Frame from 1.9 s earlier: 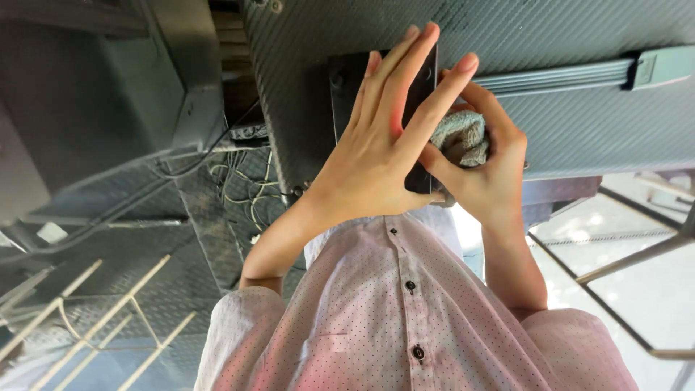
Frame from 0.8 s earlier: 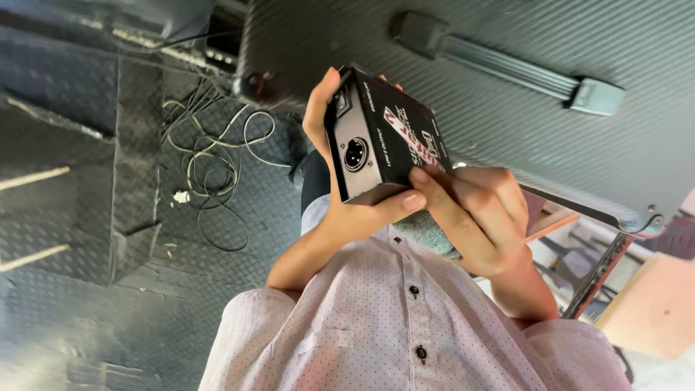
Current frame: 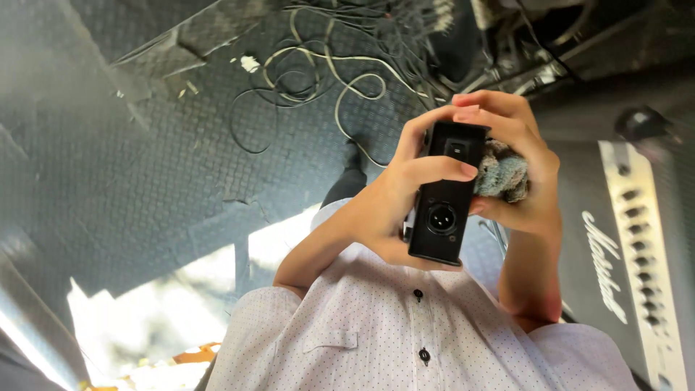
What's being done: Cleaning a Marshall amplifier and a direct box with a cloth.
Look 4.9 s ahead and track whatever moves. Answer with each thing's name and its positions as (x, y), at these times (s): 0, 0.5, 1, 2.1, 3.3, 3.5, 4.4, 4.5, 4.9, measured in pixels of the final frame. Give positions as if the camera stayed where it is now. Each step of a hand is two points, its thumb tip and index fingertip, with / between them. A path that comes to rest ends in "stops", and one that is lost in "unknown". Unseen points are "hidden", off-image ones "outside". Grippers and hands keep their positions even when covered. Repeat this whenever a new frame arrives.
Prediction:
black direct box: (447, 193) (173, 191) (125, 203) (147, 173) (245, 166) (244, 155) outside outside hidden
blue-grey cleaning cloth: (502, 174) (365, 166) (314, 196) (297, 203) (328, 199) (332, 203) (403, 291) (407, 316) (393, 322)
left hand: (456, 264)/(462, 160) (331, 240)/(275, 130) (260, 208)/(251, 190) (276, 193)/(256, 196) (310, 190)/(306, 179) (311, 186)/(309, 174) (390, 264)/(409, 252) (387, 278)/(412, 257) (392, 266)/(395, 292)
right hand: (465, 206)/(468, 116) (340, 202)/(345, 117) (299, 212)/(281, 167) (283, 205)/(272, 186) (319, 197)/(312, 171) (325, 191)/(317, 174) (401, 259)/(416, 254) (408, 285)/(426, 278) (374, 341)/(452, 359)

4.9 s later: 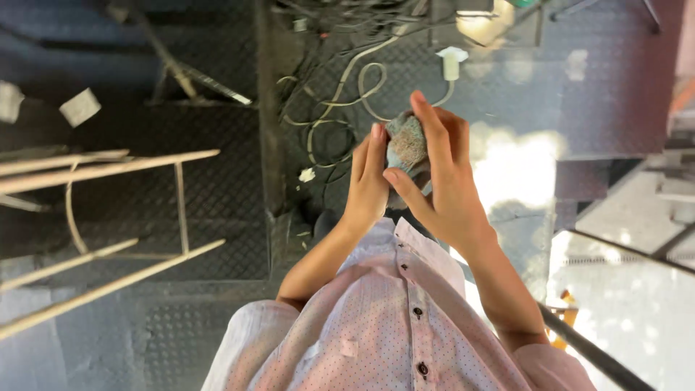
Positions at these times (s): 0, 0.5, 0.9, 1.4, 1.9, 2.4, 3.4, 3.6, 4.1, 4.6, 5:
blue-grey cleaning cloth: (406, 150) (463, 154) (471, 125) (509, 49) (497, 7) outside outside (475, 32) outside (474, 16) (483, 38)
left hand: (376, 132)/(408, 141) (437, 166)/(443, 133) (441, 131)/(451, 121) (484, 55)/(479, 37) (468, 28)/(463, 7) (471, 18)/(462, 1) (432, 14)/outside (424, 10)/outside outside outside outside
right hand: (390, 168)/(415, 100) (452, 159)/(523, 132) (458, 131)/(497, 91) (504, 56)/(546, 5) (490, 18)/outside outside (456, 7)/outside (458, 41)/(447, 23) (438, 6)/outside (439, 56)/(433, 50) (465, 59)/(442, 51)

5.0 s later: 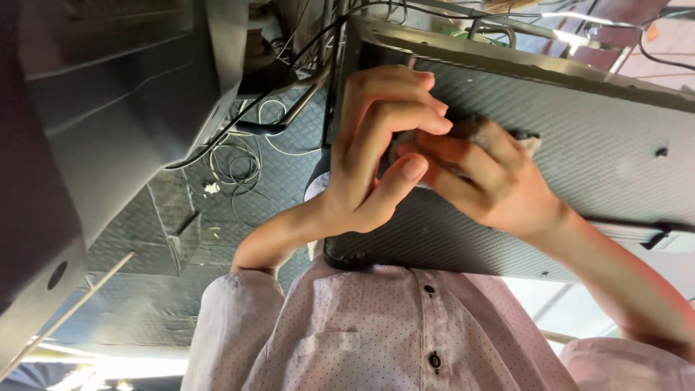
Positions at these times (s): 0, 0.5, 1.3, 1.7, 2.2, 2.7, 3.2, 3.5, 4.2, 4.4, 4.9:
blue-grey cleaning cloth: (467, 150) (519, 164) (510, 172) (526, 164) (551, 178) (468, 176) (469, 175) (496, 104) (487, 145) (518, 153) (498, 159)
left hand: (425, 156)/(433, 116) (456, 148)/(456, 132) (474, 153)/(478, 139) (478, 156)/(472, 145) (512, 189)/(511, 170) (438, 147)/(436, 134) (410, 147)/(413, 136) (424, 153)/(428, 149) (447, 140)/(451, 142) (459, 145)/(459, 129) (467, 157)/(481, 104)
right hand: (445, 157)/(425, 151) (482, 181)/(469, 167) (483, 186)/(465, 155) (481, 198)/(464, 176) (516, 190)/(509, 171) (409, 196)/(399, 181) (417, 187)/(397, 172) (462, 106)/(459, 73) (442, 141)/(444, 130) (491, 147)/(494, 127) (443, 155)/(441, 134)

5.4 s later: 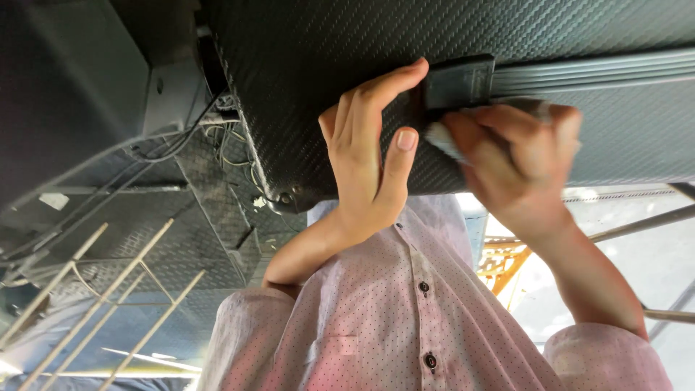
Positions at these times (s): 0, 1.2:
blue-grey cleaning cloth: (494, 128) (531, 127)
left hand: (411, 125)/(409, 78) (453, 117)/(447, 78)
right hand: (452, 139)/(451, 120) (494, 145)/(487, 119)

